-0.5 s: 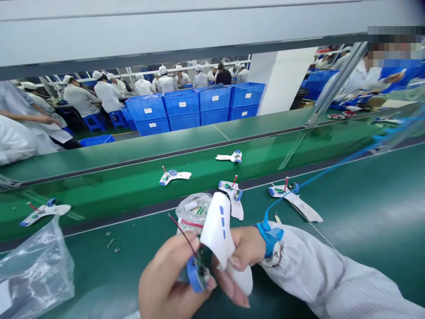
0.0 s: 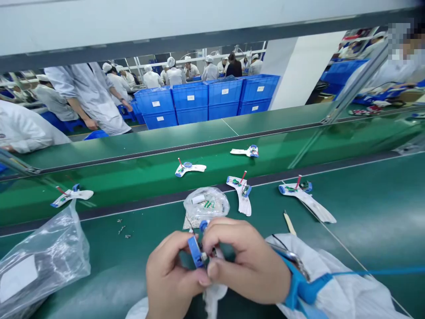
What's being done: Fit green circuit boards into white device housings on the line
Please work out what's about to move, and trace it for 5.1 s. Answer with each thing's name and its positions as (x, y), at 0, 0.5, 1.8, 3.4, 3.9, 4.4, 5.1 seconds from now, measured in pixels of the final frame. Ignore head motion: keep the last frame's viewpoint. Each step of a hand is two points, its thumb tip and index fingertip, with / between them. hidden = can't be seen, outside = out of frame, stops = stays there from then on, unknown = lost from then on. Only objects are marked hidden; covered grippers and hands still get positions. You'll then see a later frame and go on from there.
white thermometer housing with circuit board: (209, 266) (202, 247) (201, 251) (204, 254) (215, 158) stops
white thermometer housing with circuit board: (190, 168) (190, 168) (190, 168) (190, 168) (242, 155) (241, 157) (60, 316)
left hand: (213, 276)/(200, 245) (203, 254)/(195, 238) (187, 244)/(183, 223) (193, 247)/(188, 222) unknown
right hand: (205, 260)/(209, 257) (211, 228)/(217, 240) (199, 233)/(205, 251) (203, 234)/(205, 254) (238, 148)/(240, 146) (241, 170)/(244, 167) (140, 241)/(144, 237)

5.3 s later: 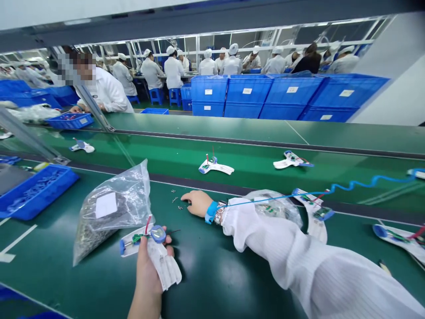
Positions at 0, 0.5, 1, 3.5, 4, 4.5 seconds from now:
white thermometer housing with circuit board: (153, 248) (151, 243) (150, 241) (106, 253) (93, 251) (92, 255)
left hand: (149, 231)/(162, 228) (156, 231)/(166, 230) (159, 232)/(168, 231) (129, 249)/(144, 253) (122, 245)/(129, 255) (122, 243)/(136, 251)
right hand: (182, 206)/(182, 199) (177, 203)/(178, 198) (177, 195)/(177, 190) unknown

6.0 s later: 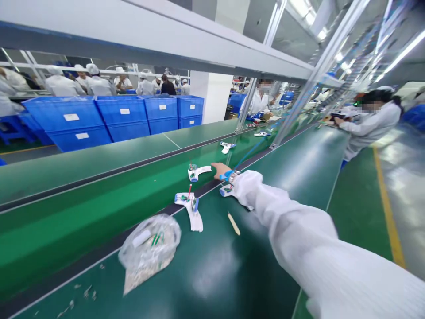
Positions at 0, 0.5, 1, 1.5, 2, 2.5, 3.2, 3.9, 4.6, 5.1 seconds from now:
white thermometer housing with circuit board: (199, 171) (210, 198) (227, 240) hidden hidden hidden hidden hidden hidden hidden

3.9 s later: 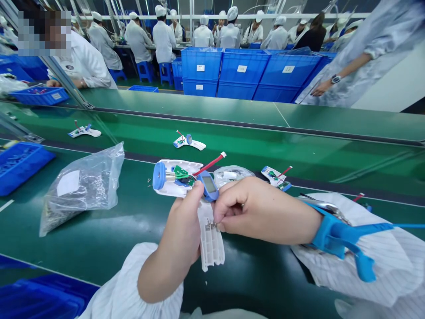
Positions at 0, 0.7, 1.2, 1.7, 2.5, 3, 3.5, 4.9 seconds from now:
white thermometer housing with circuit board: (196, 195) (199, 188) (200, 189) (198, 193) (192, 208) (193, 180) (201, 185) (261, 196)
white thermometer housing with circuit board: (189, 142) (189, 142) (189, 142) (189, 142) (189, 142) (234, 146) hidden hidden
left hand: (210, 177)/(217, 179) (213, 173)/(222, 174) (210, 171)/(215, 176) (216, 184)/(218, 200) (211, 199)/(206, 207) (202, 166)/(203, 176) (206, 171)/(210, 184) (251, 221)/(259, 205)
right hand: (222, 220)/(220, 231) (221, 217)/(221, 224) (218, 214)/(222, 215) (215, 230)/(224, 209) (223, 242)/(220, 243) (240, 146)/(241, 145) unknown

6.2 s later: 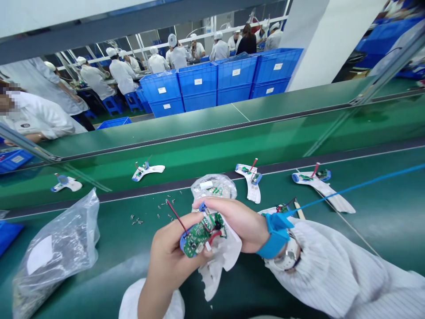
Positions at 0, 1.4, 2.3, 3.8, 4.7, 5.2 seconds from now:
white thermometer housing with circuit board: (214, 241) (194, 229) (211, 235) (205, 233) (260, 127) (260, 127)
white thermometer housing with circuit board: (148, 171) (148, 171) (148, 171) (148, 171) (215, 157) (241, 232)
left hand: (214, 241)/(206, 219) (184, 205)/(189, 218) (195, 238)/(197, 209) (212, 240)/(197, 215) (207, 229)/(209, 217) (214, 230)/(204, 198)
right hand: (199, 202)/(196, 206) (205, 240)/(192, 245) (210, 221)/(220, 244) (216, 236)/(235, 254) (217, 158)/(217, 154) (235, 251)/(228, 239)

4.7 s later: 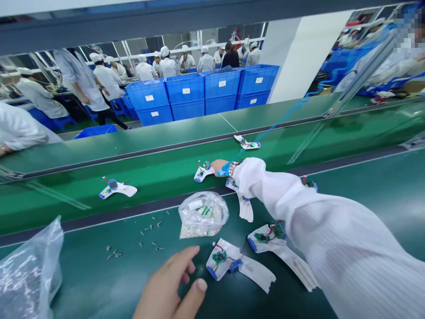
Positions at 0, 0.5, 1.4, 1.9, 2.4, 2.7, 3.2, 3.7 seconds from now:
white thermometer housing with circuit board: (205, 171) (235, 302) (181, 304) (190, 289) (201, 314) (199, 314) (187, 313) (189, 314)
left hand: (197, 271)/(199, 250) (203, 288)/(192, 238) (185, 285)/(162, 264) (188, 290)/(169, 269) (196, 316)/(194, 297) (191, 307)/(189, 290) (165, 279)/(151, 258) (180, 300)/(166, 268)
right hand: (206, 173)/(207, 168) (231, 315)/(221, 290) (198, 262)/(198, 268) (201, 242)/(191, 239) (192, 278)/(185, 280) (193, 275)/(197, 282) (187, 284)/(192, 295) (186, 286)/(199, 313)

